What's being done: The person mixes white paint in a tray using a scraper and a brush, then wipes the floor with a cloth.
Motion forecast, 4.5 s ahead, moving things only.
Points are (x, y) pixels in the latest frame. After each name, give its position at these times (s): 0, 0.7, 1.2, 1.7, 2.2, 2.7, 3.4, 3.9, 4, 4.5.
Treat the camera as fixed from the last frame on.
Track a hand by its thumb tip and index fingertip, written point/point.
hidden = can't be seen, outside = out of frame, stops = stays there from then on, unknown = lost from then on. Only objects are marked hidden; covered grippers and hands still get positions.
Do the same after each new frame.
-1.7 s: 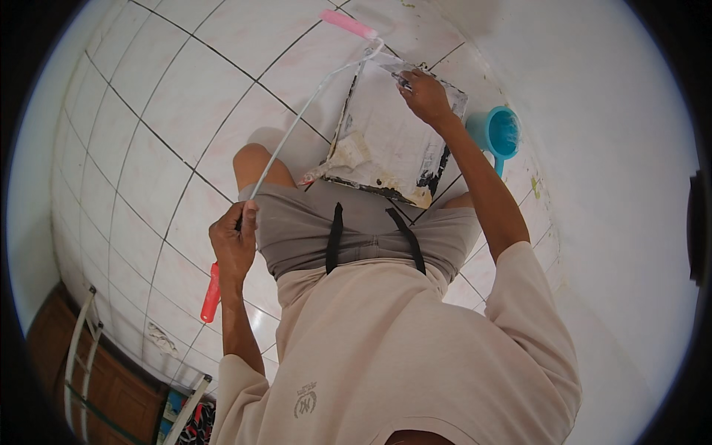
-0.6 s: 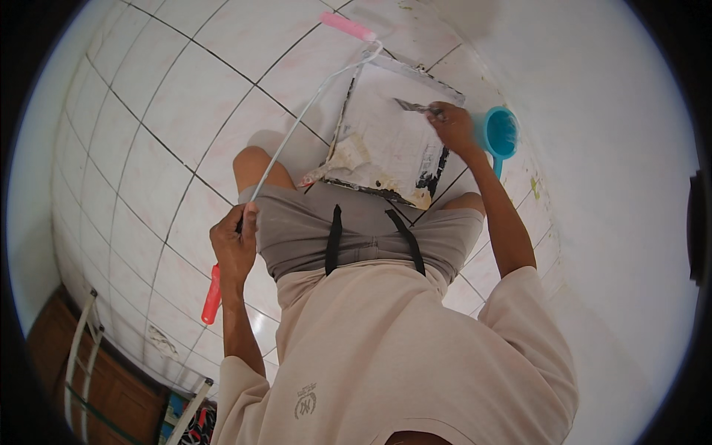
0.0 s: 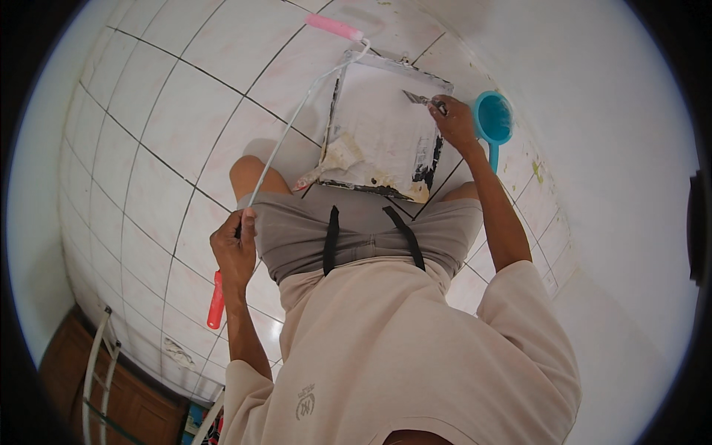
long paint roller with pink sleeve and red handle: (273, 156) (276, 155) (276, 154) (302, 154) (349, 155) (421, 155) (541, 209) (499, 194) (500, 190) (496, 178)
metal paint scraper: (429, 102) (451, 93) (441, 90) (444, 113) (442, 132) stops
left hand: (249, 210)/(254, 216) (253, 210)/(255, 217) (253, 209)/(257, 215) (268, 206)/(268, 213) (296, 198)/(294, 206) (359, 180)/(355, 184) (517, 205)/(516, 199) (321, 179)/(309, 151) (314, 181)/(301, 154) (305, 176)/(296, 162)
right hand: (434, 104)/(439, 98) (445, 94)/(452, 93) (437, 89)/(444, 89) (444, 112)/(448, 114) (452, 143)/(447, 145) (424, 177)/(426, 174) (484, 256)/(493, 243) (480, 255)/(486, 248) (478, 250)/(484, 243) (475, 241)/(482, 231)

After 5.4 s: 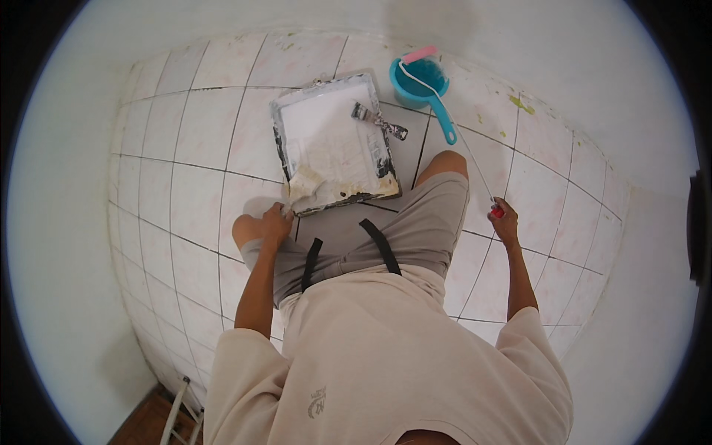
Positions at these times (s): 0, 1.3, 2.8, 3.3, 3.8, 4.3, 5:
long paint roller with pink sleeve and red handle: (462, 138) (469, 131) (472, 119) stops
wide paint-covered brush: (299, 190) (301, 189) (405, 136) (369, 165) (355, 161) (319, 166) (355, 163)
left hand: (293, 211)/(283, 206) (292, 213)/(281, 208) (307, 193)/(301, 191) (294, 192)/(296, 191) stops
right hand: (492, 215)/(494, 199) (499, 183)/(507, 165) (410, 156)/(406, 165) (378, 169)/(388, 175) (370, 162)/(373, 162) (337, 185)/(334, 174) (372, 161)/(377, 161)

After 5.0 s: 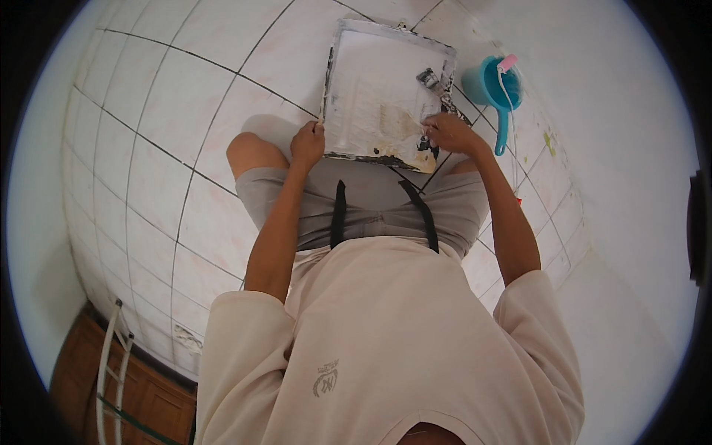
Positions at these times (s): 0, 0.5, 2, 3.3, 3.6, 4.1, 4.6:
metal paint scraper: (443, 95) (443, 95) (333, 124) (298, 126) (300, 125) (309, 127) (321, 129)
wide paint-covered brush: (408, 127) (426, 127) (410, 144) (377, 134) (391, 71) (410, 73) (440, 96)
left hand: (322, 122)/(320, 124) (376, 134)/(372, 137) (333, 142)/(325, 144) (306, 143)/(301, 146) (308, 145)/(303, 147) (315, 148)/(310, 151) (327, 148)/(319, 151)
right hand: (428, 134)/(428, 135) (431, 146)/(434, 154) (424, 140)/(426, 134) (389, 132)/(394, 128) (404, 74)/(407, 72) (425, 74)/(426, 72) (454, 96)/(456, 93)

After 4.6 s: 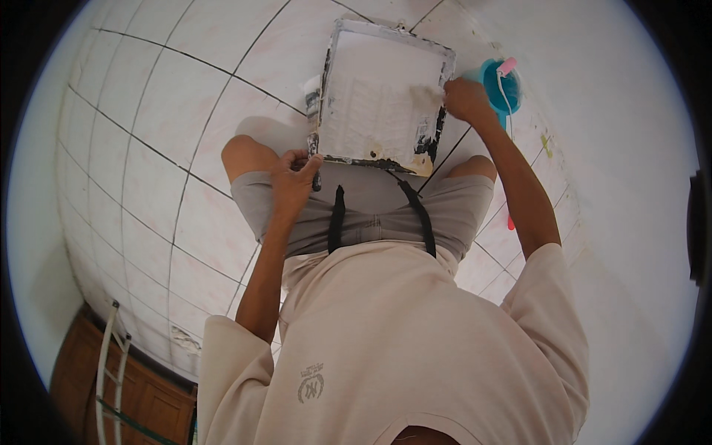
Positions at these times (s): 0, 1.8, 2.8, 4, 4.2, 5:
metal paint scraper: (314, 136) (426, 118) (423, 103) (417, 83) (426, 74) (435, 84)
wide paint-covered brush: (434, 98) (385, 91) stops
left hand: (320, 154)/(313, 157) (396, 106)/(396, 118) (384, 101)/(384, 117) (377, 99)/(375, 115) stops
right hand: (449, 98)/(451, 95) (400, 145)/(407, 129) (432, 137)/(429, 114) (425, 101)/(426, 102) (436, 86)/(435, 88) (441, 98)/(438, 97)

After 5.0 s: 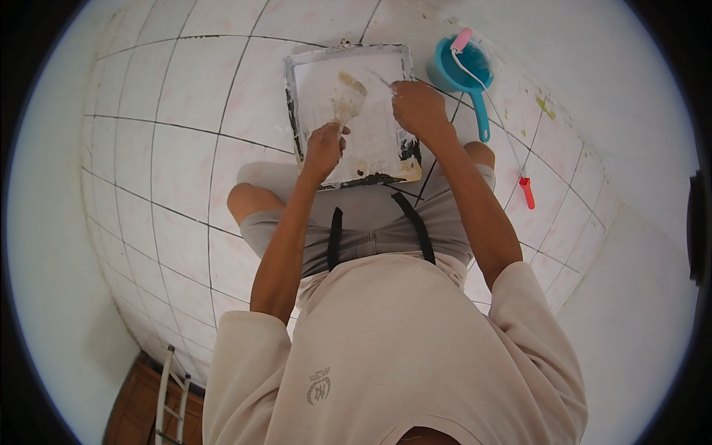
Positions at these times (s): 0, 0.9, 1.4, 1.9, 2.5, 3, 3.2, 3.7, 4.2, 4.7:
metal paint scraper: (389, 87) (378, 111) (381, 94) (364, 95) (369, 96) (375, 107) (386, 92) (383, 110) (373, 128) (370, 120)
wide paint-covered brush: (346, 106) (338, 107) (332, 103) (343, 112) (350, 109) (340, 102) (344, 105) (324, 106) stops
left hand: (339, 122)/(347, 134) (340, 123)/(338, 137) (329, 120)/(331, 133) (341, 125)/(336, 138) (343, 123)/(341, 134) (336, 120)/(338, 129) (336, 124)/(340, 134) (326, 127)/(318, 130) stops
right hand: (399, 99)/(399, 98) (388, 128)/(389, 120) (387, 105)/(386, 101) (374, 104)/(376, 104) (378, 108)/(381, 107) (382, 121)/(385, 118) (387, 101)/(391, 101) (387, 120)/(391, 117) (382, 150)/(386, 134) (377, 140)/(382, 126)

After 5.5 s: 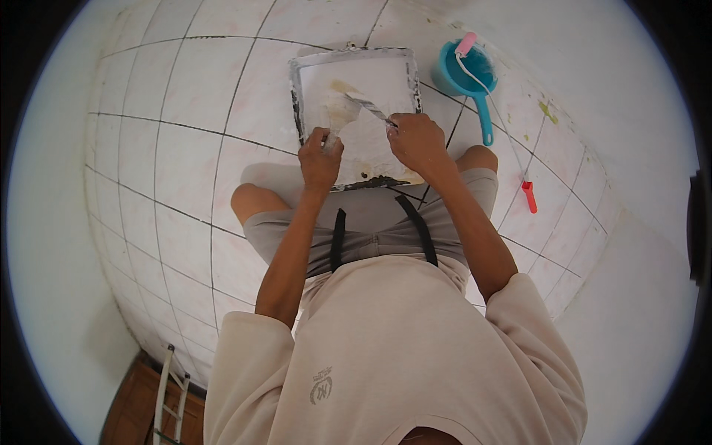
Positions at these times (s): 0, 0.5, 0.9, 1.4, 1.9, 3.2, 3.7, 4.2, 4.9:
metal paint scraper: (380, 116) (379, 110) (385, 94) (391, 92) (381, 121) (382, 105) (385, 152) (370, 159) (364, 163)
wide paint-covered brush: (339, 113) (344, 114) (347, 113) (344, 113) (334, 109) (346, 118) (389, 110) (504, 64) (474, 67)
left hand: (339, 141)/(328, 134) (340, 142)/(330, 135) (342, 144)/(333, 135) (341, 140)/(332, 134) (329, 126)/(339, 136) (338, 140)/(340, 152) (367, 133)/(364, 133) (503, 56)/(490, 54) (476, 60)/(472, 53)
right hand: (391, 129)/(395, 127) (389, 118)/(395, 118) (391, 104)/(396, 103) (396, 102)/(402, 101) (389, 137)/(393, 135) (386, 109)/(394, 113) (388, 159)/(389, 157) (378, 171)/(374, 164) (373, 175)/(372, 175)

